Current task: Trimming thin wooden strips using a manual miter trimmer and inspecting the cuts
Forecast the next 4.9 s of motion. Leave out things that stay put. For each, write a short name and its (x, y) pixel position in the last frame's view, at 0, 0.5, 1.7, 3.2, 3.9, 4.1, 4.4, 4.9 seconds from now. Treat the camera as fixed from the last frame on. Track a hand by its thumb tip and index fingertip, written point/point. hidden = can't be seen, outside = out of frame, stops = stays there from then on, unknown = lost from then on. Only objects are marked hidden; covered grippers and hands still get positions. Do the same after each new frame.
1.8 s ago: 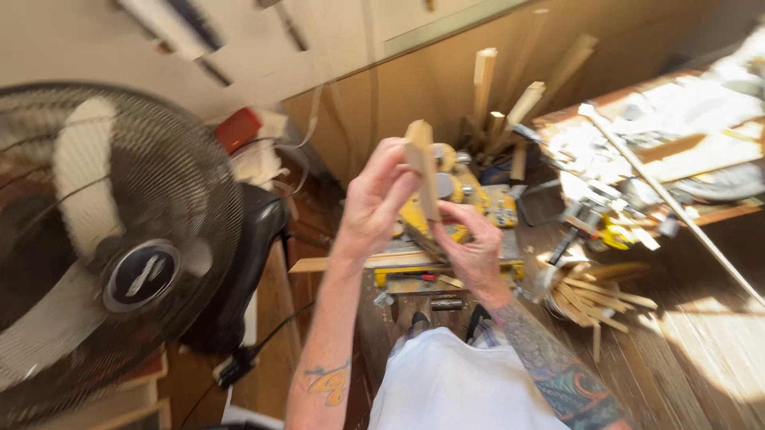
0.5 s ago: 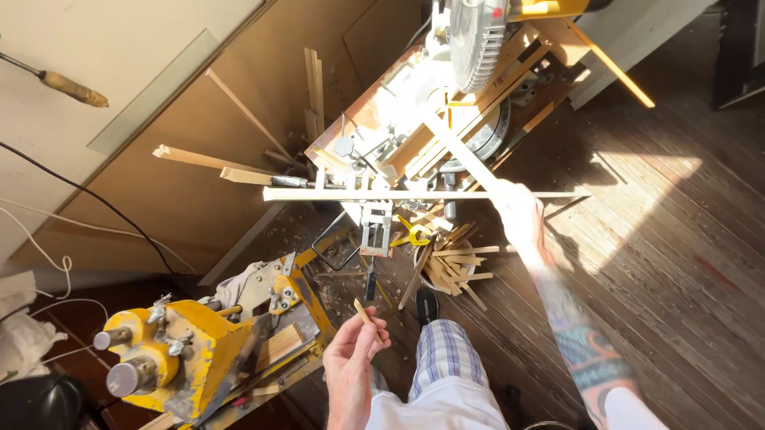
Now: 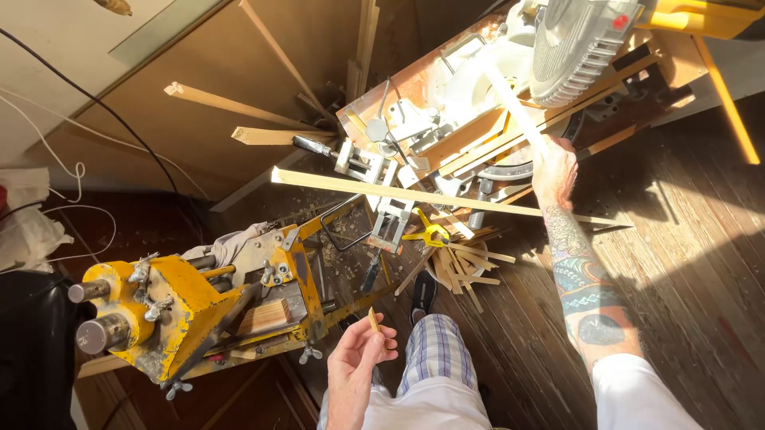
long thin wooden strip: (436, 198) (436, 198) (436, 198) (436, 198) (493, 204) (502, 206) (502, 214) (455, 255)
medium-length wooden strip: (519, 113) (460, 189) (352, 275) (469, 165) (407, 197) (360, 155) (377, 191) (377, 191)
medium-length wooden strip: (513, 104) (525, 121) stops
small short wooden block: (374, 320) (355, 312) (320, 324) (390, 271) (376, 165) (375, 170) (373, 184) (304, 262)
left hand: (378, 335)/(383, 317) (360, 323)/(367, 311) (334, 301)/(331, 288) (393, 268)/(392, 256) (398, 153)/(395, 160) (397, 155)/(392, 161) (394, 166)/(389, 172) (334, 232)/(329, 234)
right hand: (536, 148)/(539, 144) (478, 236)/(484, 215) (388, 296)/(381, 283) (482, 188)/(482, 176) (414, 217)/(405, 196) (398, 206)/(402, 207) (440, 214)/(453, 200) (449, 253)/(450, 239)

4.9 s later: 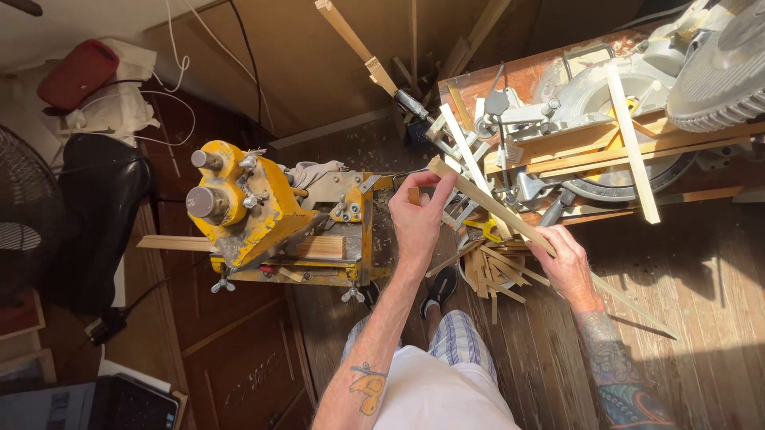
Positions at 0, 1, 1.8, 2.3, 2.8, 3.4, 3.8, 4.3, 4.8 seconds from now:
long thin wooden strip: (544, 242) (426, 370) (435, 290) (437, 246) (437, 239) (430, 238) (430, 237) (429, 236) (419, 234)
left hand: (456, 176)/(446, 178) (319, 328)/(321, 329) (328, 260)/(331, 262) (337, 239)/(341, 237) (363, 247)/(338, 226) (358, 252)/(328, 227) (358, 254)/(327, 228) (360, 256)/(323, 225) (358, 261)/(331, 229)
right hand: (526, 243)/(531, 230) (417, 359)/(412, 331) (444, 298)/(435, 277) (441, 254)/(437, 243) (429, 243)/(432, 238) (426, 245)/(427, 240) (426, 244)/(429, 236) (424, 242)/(425, 237) (334, 235)/(331, 226)

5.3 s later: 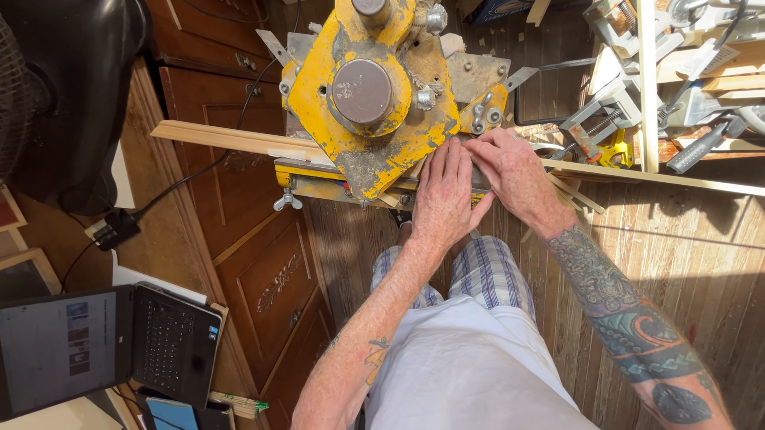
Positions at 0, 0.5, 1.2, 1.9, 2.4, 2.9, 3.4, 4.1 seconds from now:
long thin wooden strip: (598, 171) (590, 172) (592, 171) (601, 175) (600, 174) (604, 177) (629, 179) (617, 174)
left hand: (492, 191)/(462, 151) (494, 190)/(463, 150) (497, 195)/(463, 150) (464, 196)/(461, 151) (462, 192)/(457, 152) (449, 190)/(457, 152) (459, 194)/(457, 150) (457, 191)/(456, 148)
right hand: (475, 154)/(462, 145) (475, 156)/(461, 150) (478, 155)/(459, 146) (468, 156)/(461, 146) (468, 159)/(462, 146) (457, 182)/(452, 143) (532, 106)/(519, 93) (474, 171)/(468, 143)

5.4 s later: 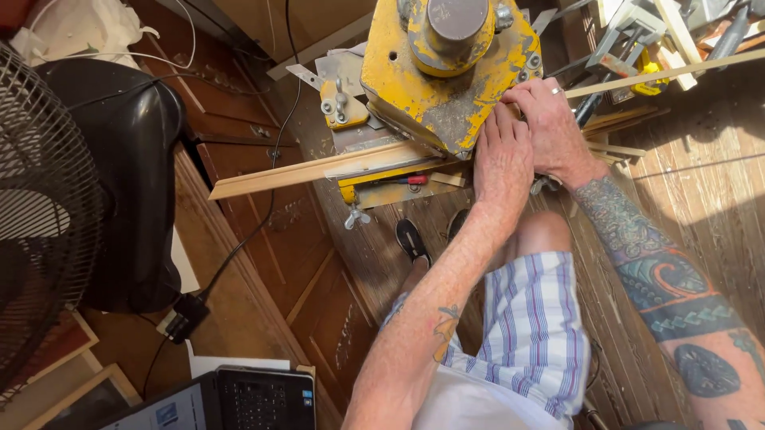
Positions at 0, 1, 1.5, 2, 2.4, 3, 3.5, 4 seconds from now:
long thin wooden strip: (622, 82) (657, 77) (667, 69) (667, 61) (691, 51) (701, 54) outside outside
left hand: (520, 139)/(510, 119) (521, 251)/(522, 216) (522, 185)/(511, 119) (514, 137)/(503, 113) (515, 141)/(502, 118) (515, 138)/(503, 112) (515, 160)/(508, 113) (539, 162)/(516, 112)
right hand: (496, 125)/(501, 104) (480, 166)/(502, 114) (489, 147)/(500, 112) (496, 128)/(499, 109) (498, 123)/(501, 107) (497, 121)/(503, 106) (498, 130)/(504, 109) (520, 139)/(515, 113)

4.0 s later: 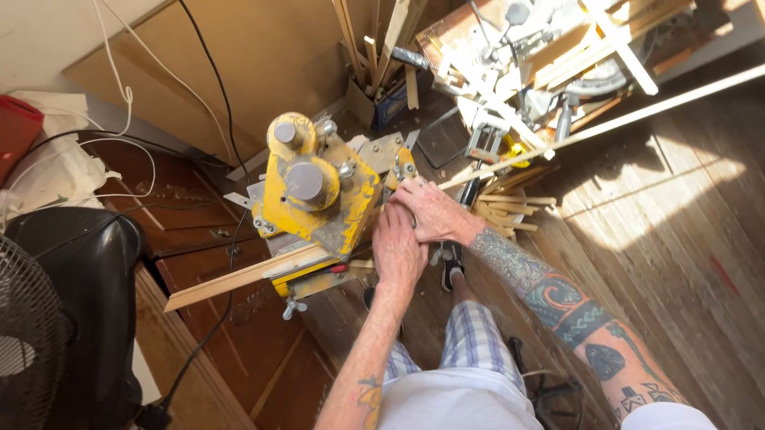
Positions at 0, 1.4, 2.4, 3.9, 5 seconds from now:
long thin wooden strip: (586, 135) (570, 138) (688, 129) (622, 236) (613, 237)
small short wooden block: hidden hidden hidden (346, 228) (328, 230)
left hand: (426, 240)/(399, 206) (402, 210)/(395, 197) (399, 211)/(397, 203) (343, 249)/(344, 229) (584, 231)/(545, 193)
right hand: (404, 227)/(397, 209) (482, 171)/(488, 166) (500, 186)/(506, 176) (618, 249)/(621, 229) (585, 240)/(594, 224)

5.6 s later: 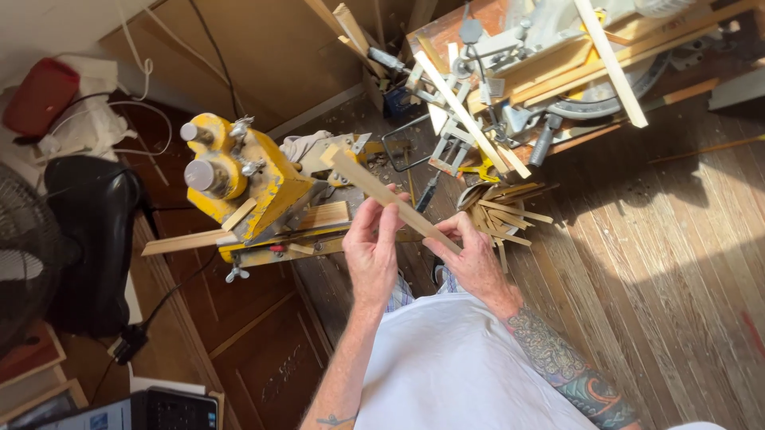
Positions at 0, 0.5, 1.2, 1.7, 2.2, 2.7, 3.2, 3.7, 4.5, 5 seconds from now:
long thin wooden strip: (436, 236) (403, 209) (405, 206) (410, 204) (412, 232) (431, 264) (429, 284) (473, 267) (482, 283) (478, 288)
medium-length wooden strip: (461, 113) (456, 110) (462, 107) (507, 141) (600, 210) (422, 217) (419, 217) (462, 207) (476, 214) (472, 220)
left hand: (394, 206)/(393, 186) (383, 190)/(381, 170) (380, 176)/(382, 158) (387, 176)/(393, 153) (388, 202)/(399, 166) (399, 247)/(415, 200) (391, 240)/(405, 197) (433, 246)/(456, 223) (459, 246)/(461, 221) (454, 263)/(457, 234)
right hand: (424, 240)/(438, 228) (473, 168)/(483, 158) (490, 168)/(495, 152) unknown

